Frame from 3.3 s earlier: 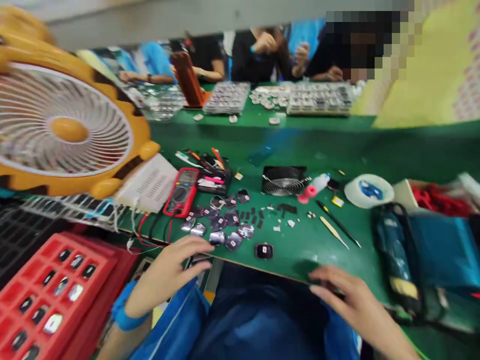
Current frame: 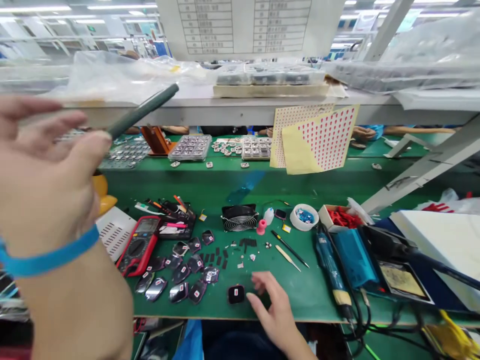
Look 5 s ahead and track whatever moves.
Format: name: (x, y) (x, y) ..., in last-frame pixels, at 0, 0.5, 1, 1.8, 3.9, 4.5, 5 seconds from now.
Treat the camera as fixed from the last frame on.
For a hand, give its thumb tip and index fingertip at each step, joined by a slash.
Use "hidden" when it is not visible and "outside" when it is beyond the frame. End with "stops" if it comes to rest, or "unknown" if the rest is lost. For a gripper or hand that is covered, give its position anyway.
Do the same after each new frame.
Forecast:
dark smartphone: hidden (257, 277) (250, 302) (266, 262) hidden hidden (270, 274)
right hand: (251, 295)/(250, 280) (279, 270)/(253, 266) (274, 276)/(229, 305) (262, 298)/(267, 260) unknown

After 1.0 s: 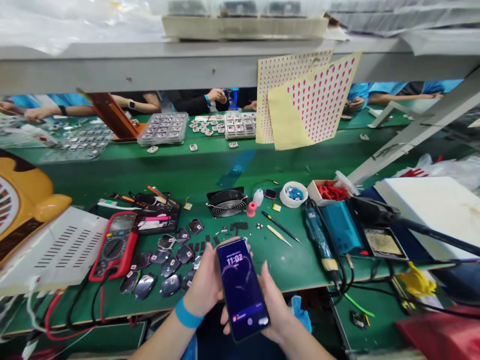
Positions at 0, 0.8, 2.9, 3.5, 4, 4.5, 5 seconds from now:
dark smartphone: (242, 289) (256, 250) hidden hidden (261, 261) (256, 257) (257, 255)
right hand: (266, 260)/(221, 295) (254, 286)/(258, 245) unknown

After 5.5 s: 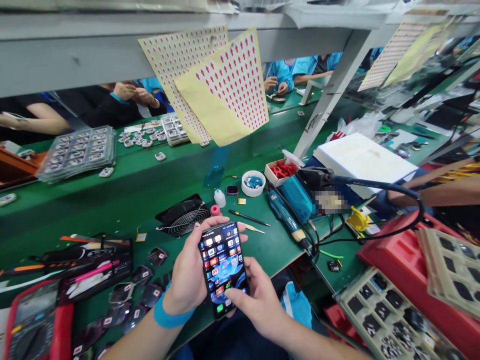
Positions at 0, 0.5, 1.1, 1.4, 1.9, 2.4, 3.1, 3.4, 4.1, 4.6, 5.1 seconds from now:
dark smartphone: (224, 269) (223, 271) (222, 271) (223, 270) (224, 262) (225, 256) (224, 270) (223, 269) (227, 270) (221, 268) (220, 271)
right hand: (222, 298)/(227, 270) (230, 284)/(227, 271) (241, 270)/(228, 272) (225, 290)/(226, 268) unknown

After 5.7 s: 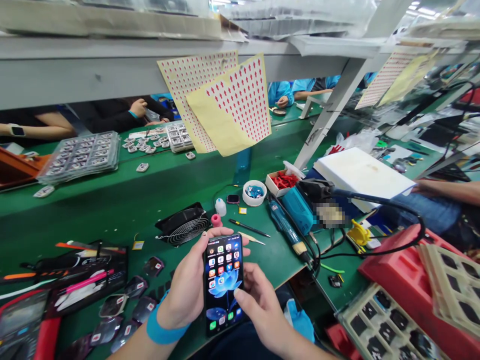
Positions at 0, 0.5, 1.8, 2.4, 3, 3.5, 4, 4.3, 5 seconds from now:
right hand: (235, 291)/(229, 272) (230, 297)/(229, 273) (246, 312)/(243, 288) (231, 315)/(227, 274) (241, 335)/(224, 273) (234, 337)/(223, 272) (229, 340)/(222, 273) (228, 341)/(222, 274) (232, 336)/(222, 273)

